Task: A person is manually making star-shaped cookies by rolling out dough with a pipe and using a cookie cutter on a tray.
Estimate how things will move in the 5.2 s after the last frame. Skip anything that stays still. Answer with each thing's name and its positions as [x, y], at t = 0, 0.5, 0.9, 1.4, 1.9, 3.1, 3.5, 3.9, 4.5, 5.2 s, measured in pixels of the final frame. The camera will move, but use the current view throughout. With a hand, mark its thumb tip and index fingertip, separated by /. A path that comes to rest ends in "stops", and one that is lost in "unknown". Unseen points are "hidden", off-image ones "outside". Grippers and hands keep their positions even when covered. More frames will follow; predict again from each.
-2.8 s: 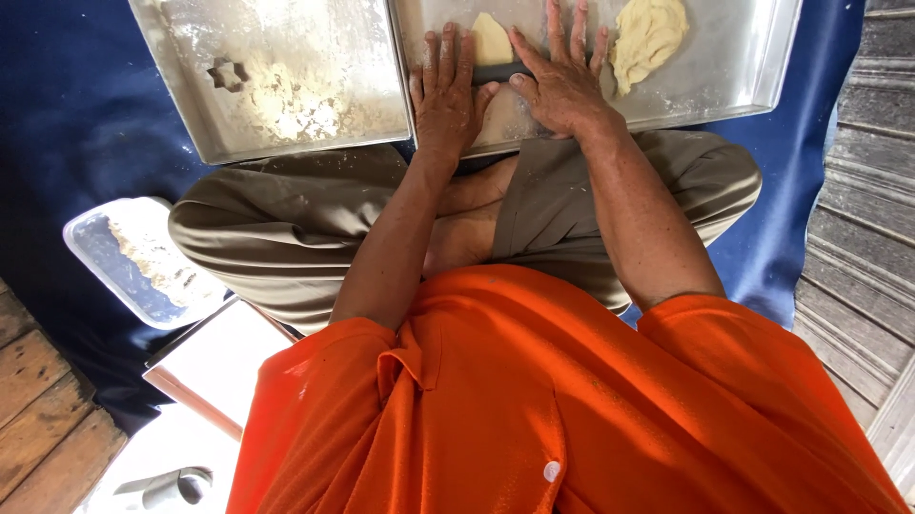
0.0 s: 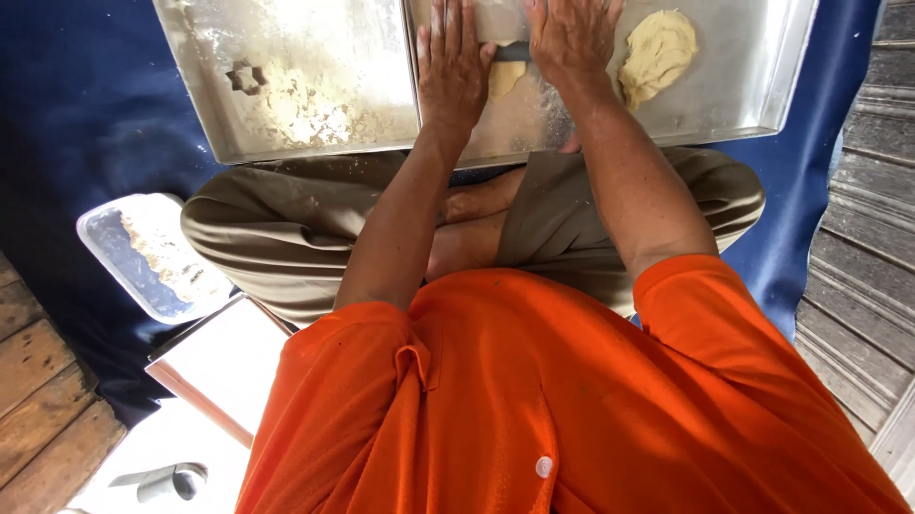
dark gray rolling pipe: [520, 51] [513, 61] [529, 55] [539, 111] [531, 125] [543, 20] [553, 54] [542, 120] [532, 117] [528, 58]
left hand: [494, 45]/[464, 3] [499, 88]/[501, 49] [480, 56]/[483, 35] [490, 114]/[490, 104] [500, 142]/[474, 104] outside [517, 44]/[501, 9] [492, 127]/[489, 109] [501, 119]/[478, 83] [490, 8]/outside

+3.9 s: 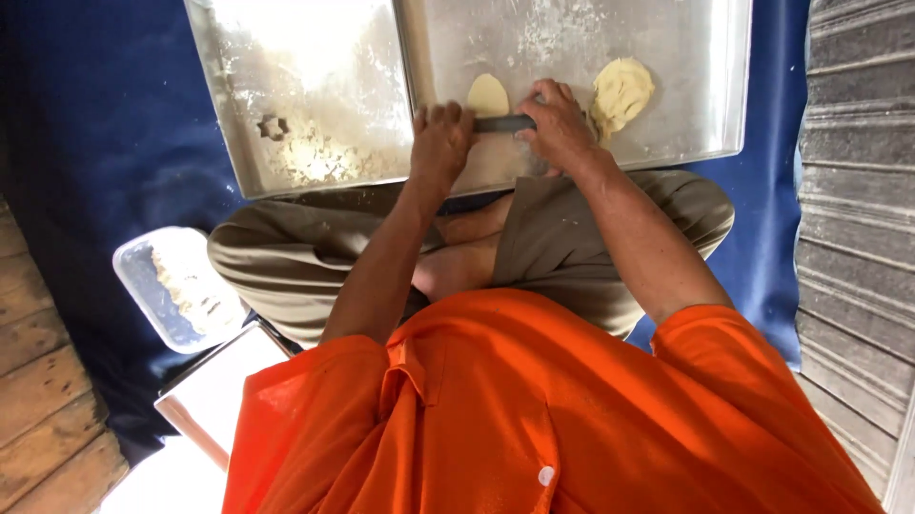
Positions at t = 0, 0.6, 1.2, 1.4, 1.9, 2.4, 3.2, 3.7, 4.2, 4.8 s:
dark gray rolling pipe: [512, 123] [504, 126] [496, 72] [498, 54] [513, 72] [507, 136] [496, 103] [491, 65] [504, 79] [499, 132]
left hand: [468, 130]/[465, 114] [477, 129]/[455, 98] [461, 35]/[447, 3] [455, 6]/outside [487, 81]/[470, 43] [459, 152]/[456, 135] [456, 88]/[447, 52] [446, 25]/outside [462, 26]/outside [458, 139]/[457, 125]
right hand: [526, 134]/[521, 116] [519, 118]/[517, 79] [508, 20]/[508, 2] unknown

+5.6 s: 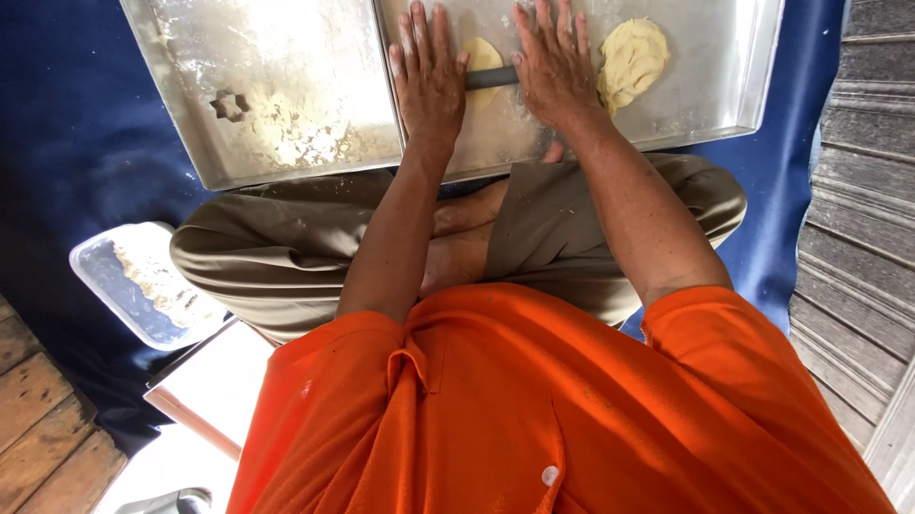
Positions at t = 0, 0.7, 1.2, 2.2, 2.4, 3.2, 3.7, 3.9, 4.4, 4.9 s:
dark gray rolling pipe: [499, 76] [502, 56] [504, 39] [502, 98] [501, 81] [515, 53] [516, 101] [520, 102] [513, 79] [543, 7]

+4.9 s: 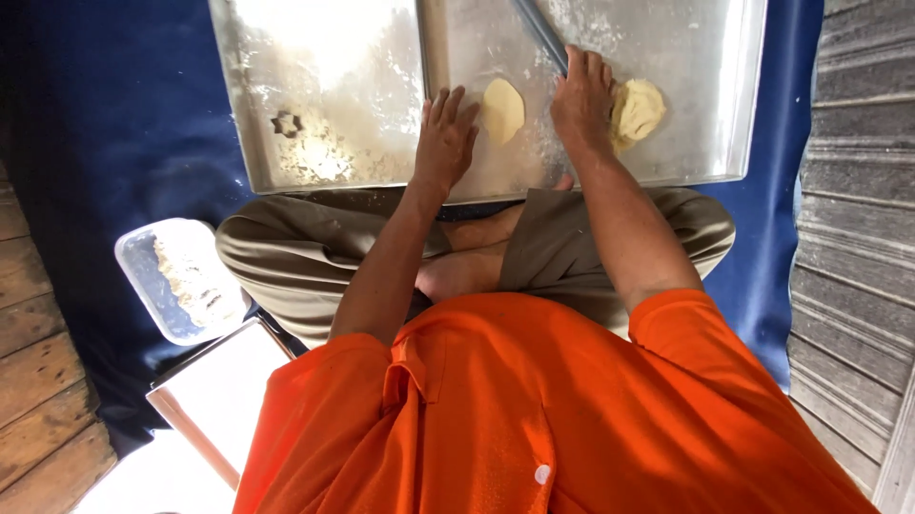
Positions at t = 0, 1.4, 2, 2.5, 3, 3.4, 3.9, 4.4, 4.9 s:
dark gray rolling pipe: [550, 40] [548, 61] stops
star-shaped metal cookie cutter: [287, 124] [287, 124] [287, 124] [287, 124] [341, 110] [362, 86] [329, 148] [304, 142] [304, 142]
left hand: [473, 129]/[475, 105] [469, 155]/[472, 131] [451, 140]/[438, 108] [425, 175]/[423, 133] [398, 166]/[390, 142] [368, 113]/[350, 66] [323, 138]/[319, 113] [473, 92]/[482, 69] [497, 102]/[507, 100]
right hand: [561, 80]/[565, 50] [525, 98]/[531, 98] [520, 94]/[526, 86] [523, 94]/[521, 88] [518, 98]/[521, 93] [522, 99]/[523, 94] [519, 102]/[520, 97] [523, 109]/[521, 104] [520, 121]/[516, 114]

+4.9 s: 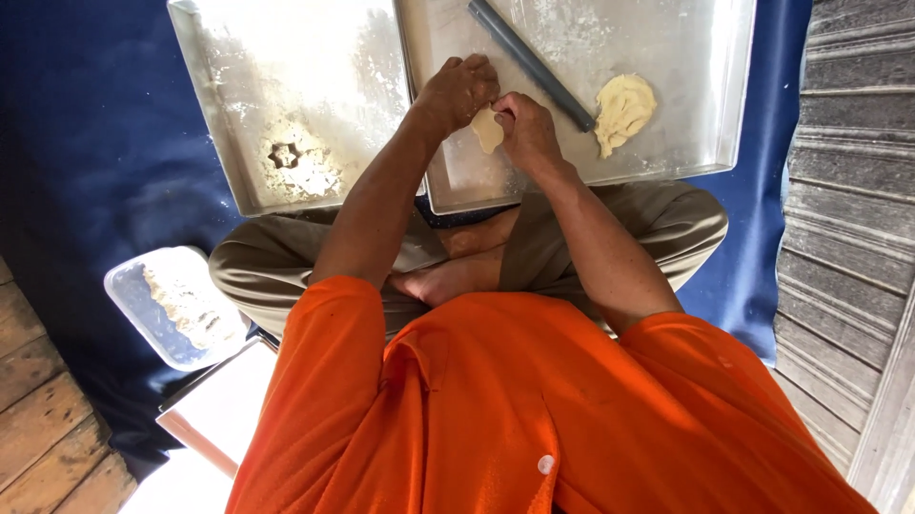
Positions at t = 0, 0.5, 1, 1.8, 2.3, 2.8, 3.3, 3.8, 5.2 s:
small flattened dough piece: [488, 126] [489, 133] [452, 129] [342, 80] stops
star-shaped metal cookie cutter: [283, 154] [283, 154] [283, 154] [283, 154] [283, 154] [288, 125] [270, 118] [307, 89] [303, 56]
left hand: [477, 99]/[487, 97] [478, 120]/[482, 120] [430, 137]/[435, 116] [274, 131]/[275, 115] [280, 128]/[282, 115] [299, 116]/[302, 117] [327, 120]/[328, 118] [330, 92]/[330, 90] [319, 79]/[312, 84]
right hand: [501, 119]/[497, 113] [501, 139]/[498, 131] [466, 137]/[458, 117] [382, 112]/[370, 102] [358, 155]/[351, 111] [362, 140]/[353, 131] [342, 130]/[345, 113] [347, 76]/[350, 76] [339, 57]/[355, 62]

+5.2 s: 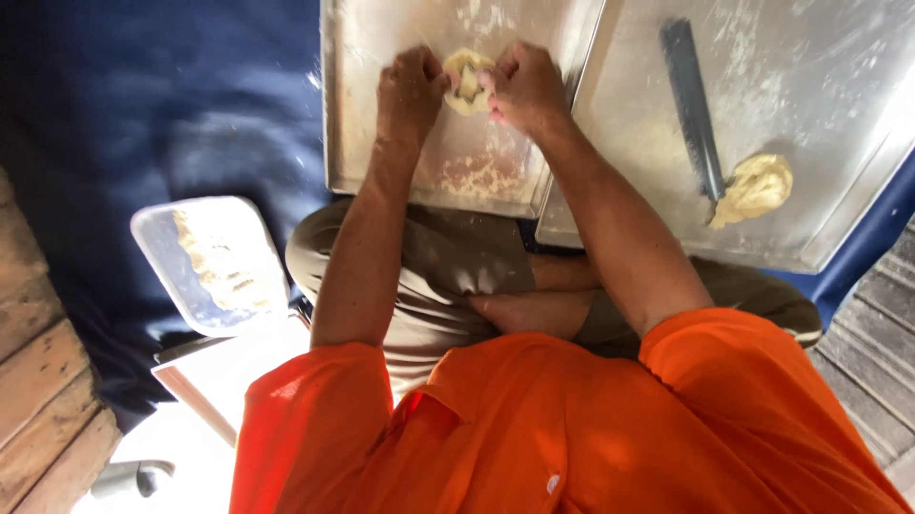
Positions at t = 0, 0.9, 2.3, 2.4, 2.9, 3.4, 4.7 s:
small flattened dough piece: [467, 81] [466, 85] [477, 102] [479, 104] [461, 161] [475, 208] [475, 208]
star-shaped metal cookie cutter: [467, 81] [466, 88] [471, 94] [473, 99] [469, 111] [470, 131] [433, 114]
left hand: [444, 79]/[436, 84] [451, 94]/[460, 79] [456, 104]/[470, 80] [458, 101]/[470, 86] [452, 154]/[429, 183] [434, 156]/[436, 135] [416, 101]/[419, 103]
right hand: [484, 72]/[500, 84] [479, 99]/[494, 60] [480, 87]/[482, 85] [480, 92]/[483, 92] [483, 102]/[487, 101] [470, 148]/[481, 104] [487, 120]/[477, 99]

